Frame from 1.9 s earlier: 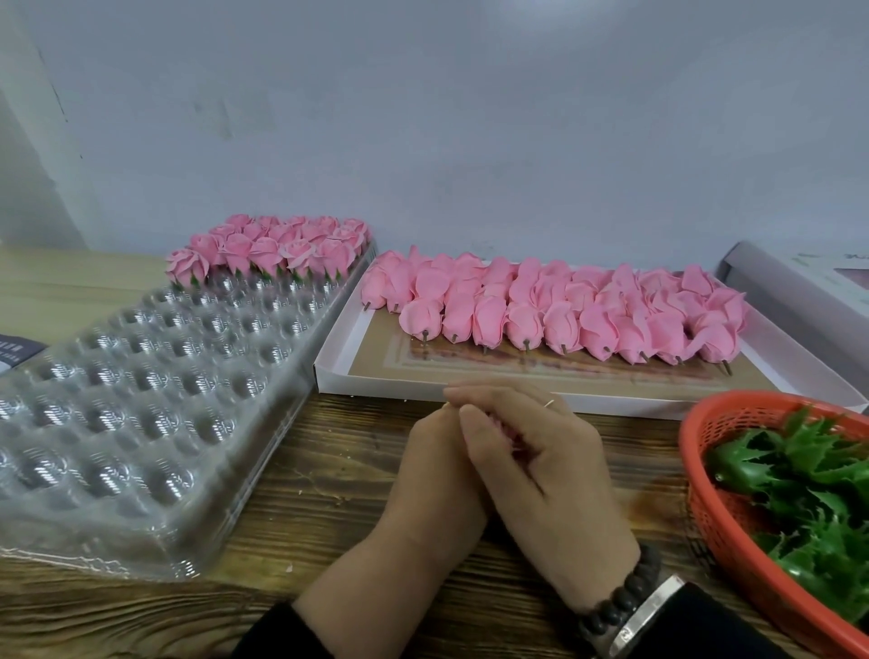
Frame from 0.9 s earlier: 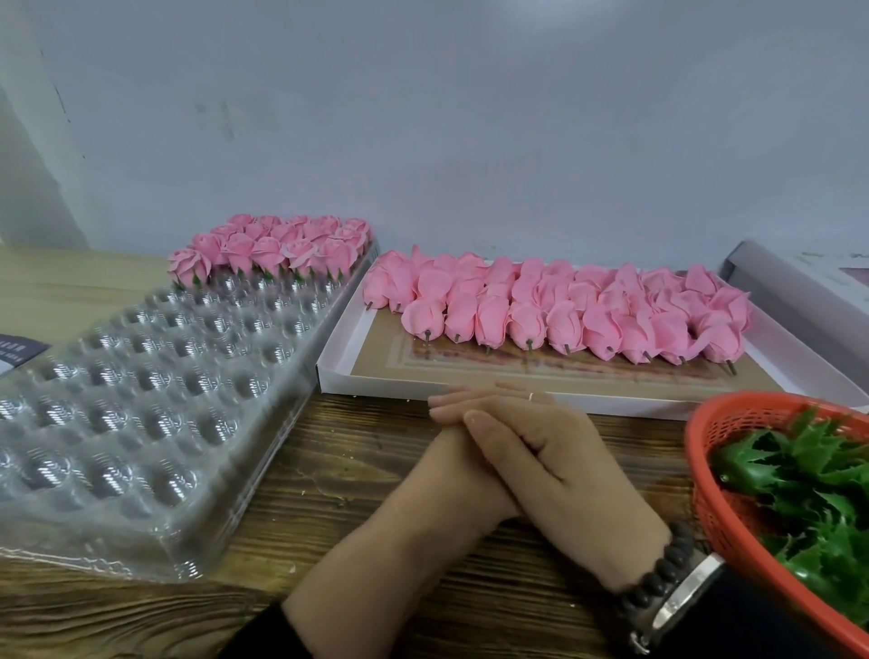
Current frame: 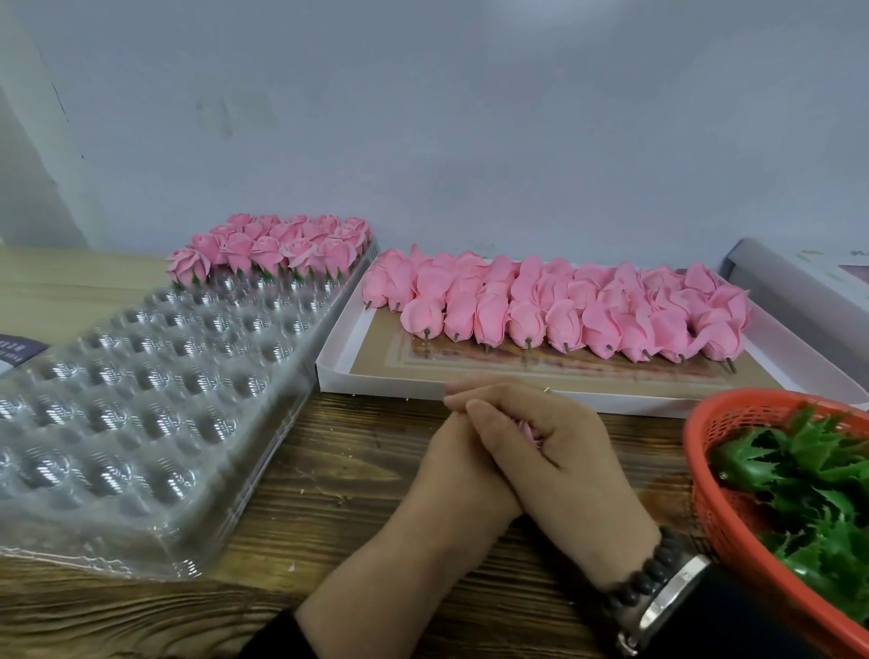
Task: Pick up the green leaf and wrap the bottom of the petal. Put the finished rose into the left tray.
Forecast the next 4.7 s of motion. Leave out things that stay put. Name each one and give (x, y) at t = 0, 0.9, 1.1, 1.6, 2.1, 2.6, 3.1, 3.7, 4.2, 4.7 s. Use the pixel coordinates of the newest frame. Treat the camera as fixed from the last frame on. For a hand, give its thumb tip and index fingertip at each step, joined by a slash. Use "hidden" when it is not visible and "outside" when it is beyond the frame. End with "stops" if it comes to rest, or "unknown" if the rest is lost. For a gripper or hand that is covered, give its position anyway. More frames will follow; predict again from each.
pink rose with green base: (527, 433) (530, 435) (515, 444) (396, 388) (420, 400) (461, 384) (454, 389) (447, 388) (308, 261) (196, 217)
left hand: (537, 444)/(560, 443) (521, 440)/(550, 434) (542, 485)/(560, 481) (469, 372)/(475, 381) (477, 364)/(498, 356) (513, 378)/(538, 379) (504, 393)/(493, 392) (484, 391)/(482, 392) (355, 264)/(341, 268) (225, 228)/(204, 222)
right hand: (461, 402)/(430, 405) (472, 406)/(438, 403) (451, 417)/(417, 420) (483, 405)/(490, 383) (448, 450)/(452, 405) (460, 424)/(482, 405) (460, 440)/(484, 418) (460, 433)/(464, 403) (467, 433)/(456, 439) (453, 457)/(441, 435)

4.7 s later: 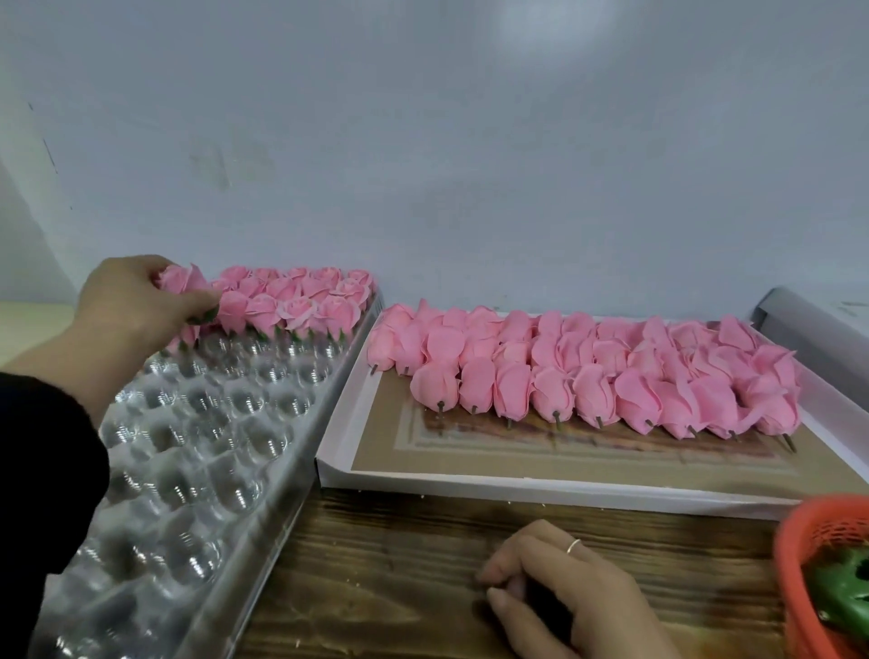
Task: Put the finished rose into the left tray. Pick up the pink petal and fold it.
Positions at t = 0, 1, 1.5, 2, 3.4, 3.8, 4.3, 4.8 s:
pink rose with green base: (185, 285) (211, 312) (218, 318) (221, 325) (210, 334) stops
pink petal bud: (434, 387) (434, 387) (434, 387) (434, 387) (440, 380) (442, 373) (414, 357) (501, 473)
left hand: (218, 294)/(194, 287) (233, 332)/(214, 337) (241, 341)/(217, 343) (244, 349)/(209, 327) (447, 390)/(426, 384) (446, 376)/(420, 361) (422, 367)/(402, 360) (515, 514)/(485, 488)
right hand: (489, 607)/(470, 564) (482, 574)/(466, 609) unknown

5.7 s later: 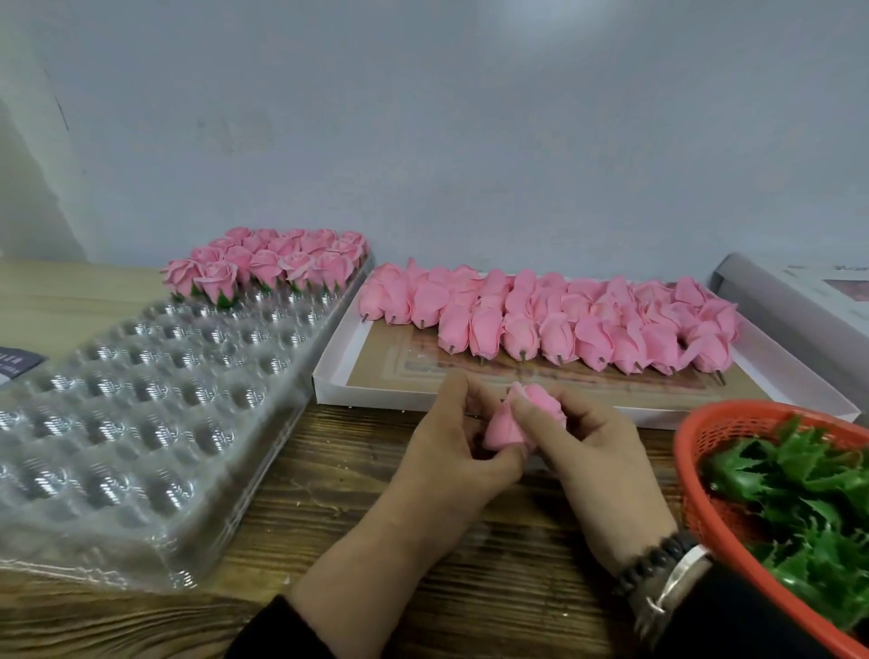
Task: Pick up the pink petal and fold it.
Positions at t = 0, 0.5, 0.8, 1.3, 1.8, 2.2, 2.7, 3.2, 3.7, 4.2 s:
pink petal bud: (523, 417) (498, 441) (452, 401) (437, 410) (443, 419) (440, 411) (457, 411) (461, 419) (486, 448) (476, 453)
left hand: (533, 447)/(511, 411) (526, 468)/(528, 424) (534, 414)/(522, 424) (494, 389)/(500, 395) (476, 376)/(490, 403) (495, 385)/(515, 399) (505, 417)/(508, 418) (493, 431)/(500, 426) (535, 484)/(530, 417) (515, 467)/(506, 433)
right hand: (514, 399)/(497, 407) (479, 424)/(476, 447) (531, 391)/(526, 360) (437, 454)/(465, 418) (435, 461)/(454, 422) (455, 424)/(454, 424) (464, 426)/(465, 434) (452, 461)/(455, 377) (478, 430)/(478, 432) (465, 439)/(464, 451)

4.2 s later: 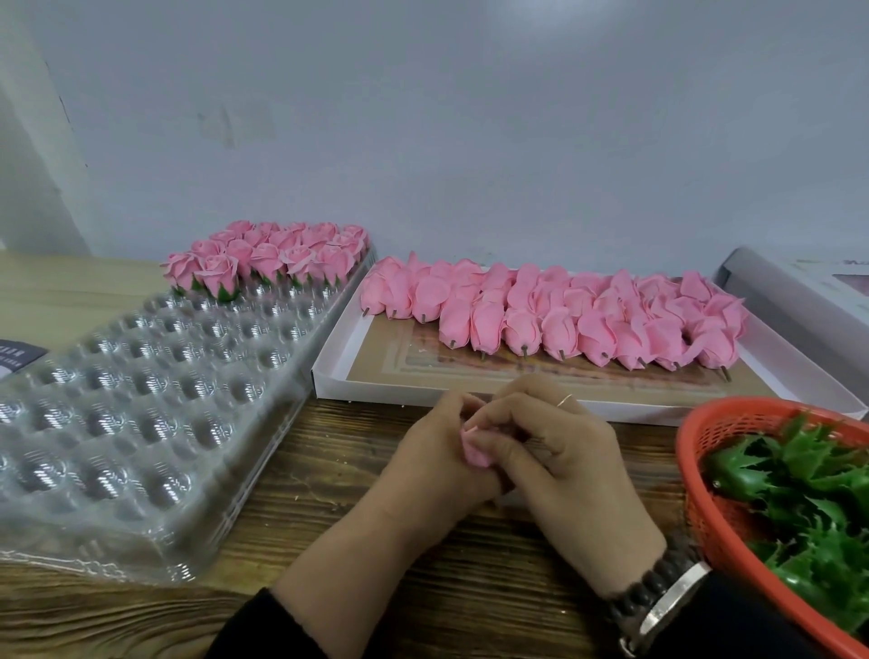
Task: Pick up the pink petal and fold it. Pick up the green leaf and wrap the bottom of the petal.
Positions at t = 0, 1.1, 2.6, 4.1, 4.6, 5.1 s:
pink petal bud: (477, 447) (427, 394) hidden hidden (517, 440) (499, 429)
green leaf calyx: hidden hidden hidden hidden (410, 401) (432, 416)
left hand: (516, 461)/(507, 427) (503, 397)/(505, 402) unknown
right hand: (465, 433)/(464, 445) (463, 423)/(476, 399) unknown

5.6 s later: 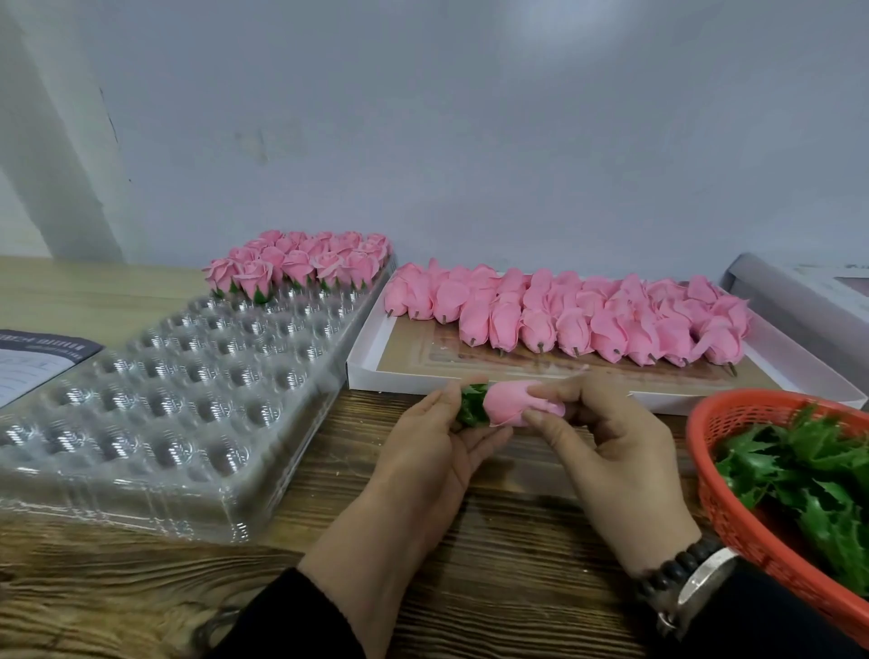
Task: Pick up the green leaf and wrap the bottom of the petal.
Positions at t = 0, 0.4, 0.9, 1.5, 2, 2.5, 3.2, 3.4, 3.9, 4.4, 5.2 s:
pink petal bud: (517, 404) (519, 410) (522, 418) (444, 391) (462, 403) (451, 401) (463, 396) (467, 392) (496, 420) (505, 423) (495, 436)
green leaf calyx: (472, 405) (492, 409) (489, 417) (479, 429) (505, 431) (486, 431) (494, 431) (494, 438) hidden hidden hidden
left hand: (457, 384)/(492, 382) (483, 382)/(523, 390) (521, 442)/(511, 372) (514, 387)/(517, 393) (514, 375)/(538, 392) (497, 371)/(514, 404) (525, 390)/(528, 408) (558, 395)/(542, 397) (514, 434)/(529, 432) (539, 457)/(515, 367) (532, 446)/(524, 402)
right hand: (521, 418)/(525, 404) (520, 420)/(518, 417) (523, 424)/(527, 412) (520, 410)/(535, 368) (470, 450)/(494, 411) (459, 460)/(484, 398) (467, 454)/(489, 424) (488, 445)/(482, 435) (483, 432)/(472, 373) (509, 425)/(512, 418) (487, 444)/(482, 441)

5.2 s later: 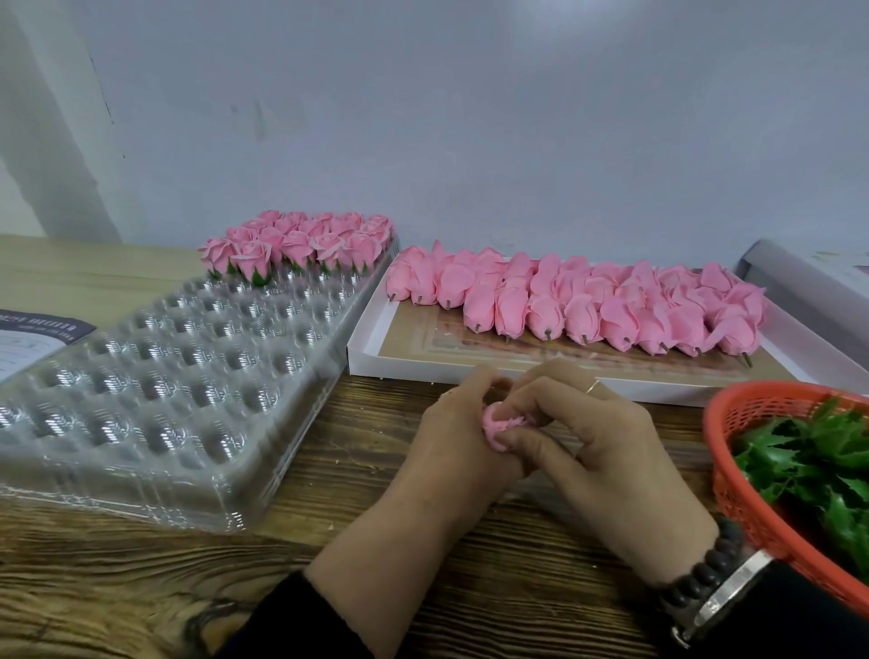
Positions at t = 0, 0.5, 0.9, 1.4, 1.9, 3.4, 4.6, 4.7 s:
pink petal bud: (501, 425) (511, 418) (507, 431) (527, 426) (532, 416) hidden hidden (550, 439)
left hand: (539, 436)/(532, 391) (527, 444)/(516, 406) (544, 457)/(542, 447) (579, 435)/(578, 443) (561, 425)/(554, 451) (560, 420)/(580, 429) (581, 482)/(583, 476) (578, 488)/(581, 512)
right hand: (493, 434)/(487, 431) (515, 419)/(510, 410) (498, 427)/(494, 432) (535, 371)/(490, 346) (478, 448)/(465, 368) (499, 381)/(468, 388) (490, 407)/(450, 412) (479, 424)/(444, 416)

